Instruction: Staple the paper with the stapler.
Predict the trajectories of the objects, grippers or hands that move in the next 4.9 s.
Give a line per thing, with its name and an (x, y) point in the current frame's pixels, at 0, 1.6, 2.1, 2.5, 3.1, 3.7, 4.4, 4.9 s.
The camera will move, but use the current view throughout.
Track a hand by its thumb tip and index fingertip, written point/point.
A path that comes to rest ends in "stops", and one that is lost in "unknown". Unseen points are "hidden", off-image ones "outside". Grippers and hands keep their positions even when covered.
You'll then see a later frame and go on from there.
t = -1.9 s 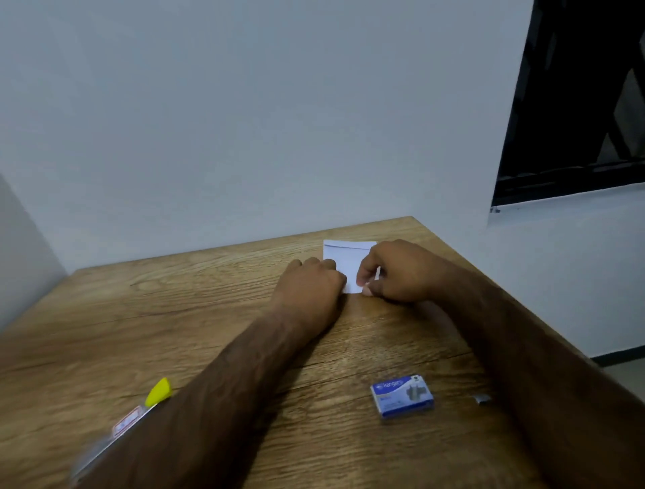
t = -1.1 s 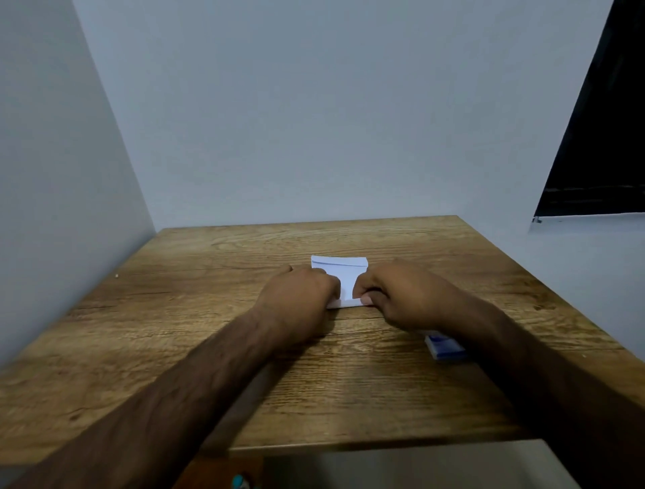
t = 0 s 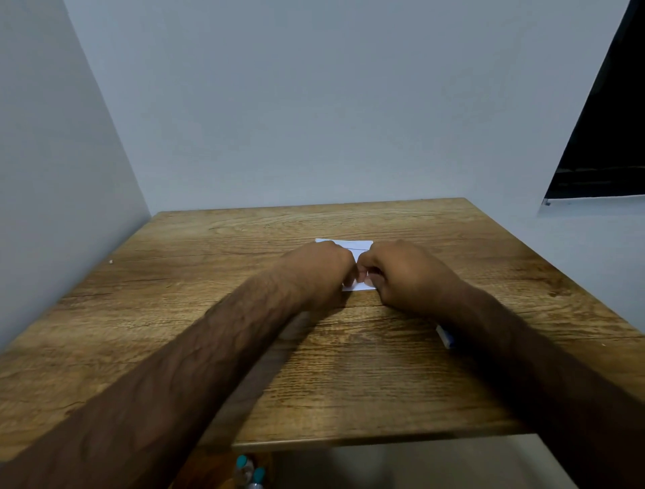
metal stapler with yellow tips: hidden (251, 344) (261, 329) (295, 319) (417, 271) (396, 269) stops
left hand: (346, 283)/(349, 282) (309, 237)/(326, 267) unknown
right hand: (374, 275)/(360, 281) (257, 323)/(274, 323) (263, 315)/(263, 306) (292, 299)/(284, 289) (394, 242)/(387, 251) (363, 238)/(364, 275) (361, 236)/(360, 264) (362, 235)/(360, 262)

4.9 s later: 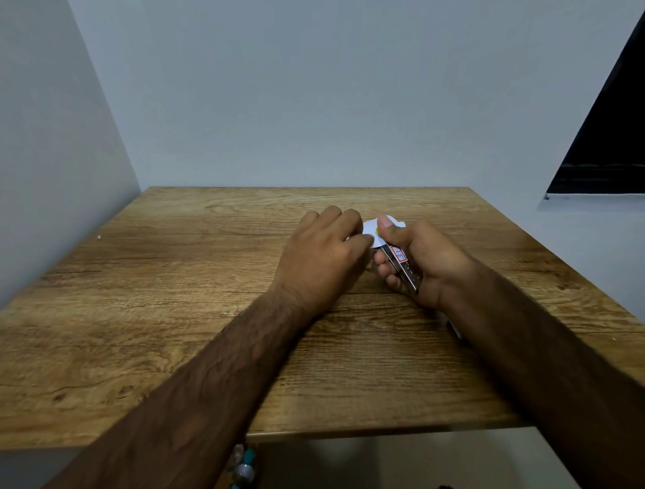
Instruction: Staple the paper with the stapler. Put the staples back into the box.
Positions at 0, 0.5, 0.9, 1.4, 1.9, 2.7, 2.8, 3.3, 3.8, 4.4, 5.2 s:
white folded paper: (371, 231) (366, 234) (361, 230) (357, 236) (353, 239) (454, 223) (457, 217) (460, 198) (462, 196) (457, 201) (457, 201)
metal stapler with yellow tips: (400, 262) (394, 259) (393, 311) (317, 343) (345, 354) stops
blue staple box: (455, 331) (455, 331) (455, 331) (455, 331) (455, 331) (455, 331) (455, 331) (455, 331) (455, 331) (455, 331) (475, 324)
left hand: (360, 249)/(353, 247) (356, 252)/(352, 249) (346, 244)/(346, 241) (346, 247)/(348, 243) (352, 270)/(351, 271) (461, 249)/(450, 251) (470, 243)/(455, 242) (460, 213)/(454, 215) (465, 215)/(457, 199) (487, 265)/(455, 258) (477, 342)/(457, 316)
right hand: (374, 219)/(371, 247) (371, 213)/(358, 247) (338, 288)/(355, 300) (278, 385)/(302, 342) (330, 296)/(334, 277) (460, 247)/(463, 244) (464, 240)/(465, 232) (465, 214)/(463, 210) (464, 213)/(467, 197) (495, 227)/(485, 216) (543, 343)/(528, 326)

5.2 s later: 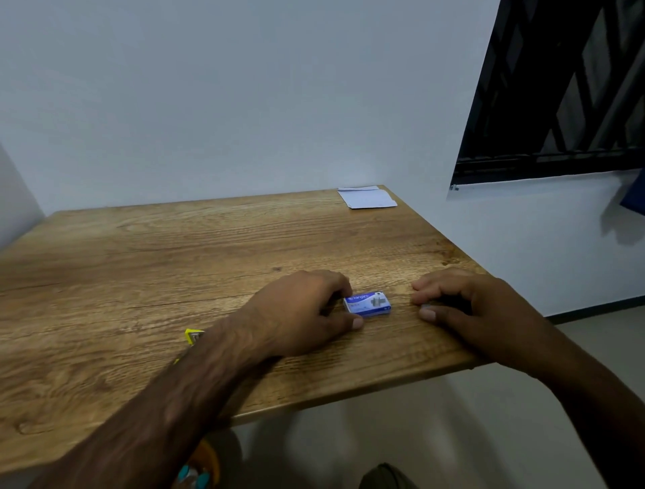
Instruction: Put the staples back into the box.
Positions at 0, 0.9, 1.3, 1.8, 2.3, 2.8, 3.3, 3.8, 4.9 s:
blue staple box: (368, 305) (366, 305) (362, 307) (360, 308) (357, 309) stops
left hand: (363, 319)/(352, 299) (359, 316)/(352, 299) (354, 320)/(345, 302) (332, 322)/(328, 305) (325, 326)/(318, 308) (324, 325)/(319, 306) (323, 325)/(318, 308) (324, 323)/(319, 306) (324, 323)/(319, 300)
right hand: (423, 312)/(410, 299) (384, 287)/(382, 294) (374, 300)/(377, 296) (375, 301)/(378, 298) (375, 301)/(378, 296) (357, 285)/(343, 278) (411, 275)/(404, 268) (355, 309)/(344, 292) (353, 309)/(341, 281)

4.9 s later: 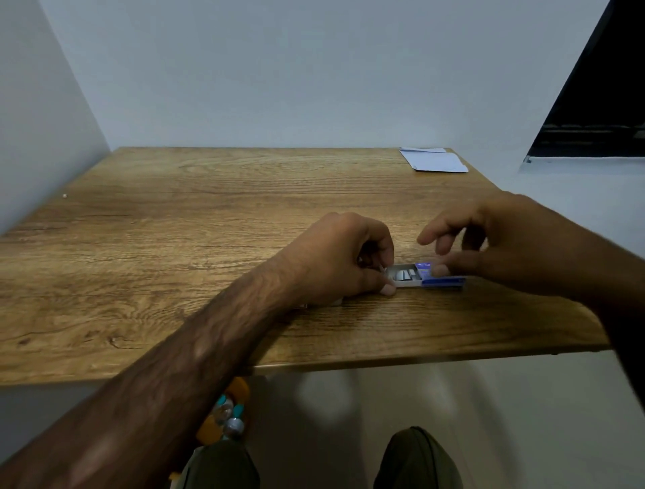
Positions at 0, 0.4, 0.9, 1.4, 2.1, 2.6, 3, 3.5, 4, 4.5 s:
metal stapler with yellow tips: (314, 305) (314, 305) (314, 305) (314, 305) (305, 293) (299, 293) (289, 290) (297, 257) (286, 177) (283, 161)
blue staple box: (431, 275) (431, 276) (428, 278) (427, 277) (415, 278) (317, 273) (308, 283) (304, 241) (282, 163) (281, 147)
left hand: (395, 286)/(391, 262) (401, 285)/(395, 263) (415, 291)/(410, 255) (411, 288)/(406, 264) (294, 315)/(297, 281) (302, 312)/(300, 278) (300, 309)/(299, 251) (292, 257)/(292, 236) (273, 168)/(273, 161) (272, 152)/(274, 141)
right hand: (430, 275)/(420, 244) (437, 292)/(428, 267) (433, 296)/(424, 268) (423, 295)/(415, 270) (416, 287)/(402, 256) (323, 292)/(312, 261) (314, 299)/(310, 275) (323, 259)/(306, 235) (294, 174)/(281, 163) (294, 158)/(282, 144)

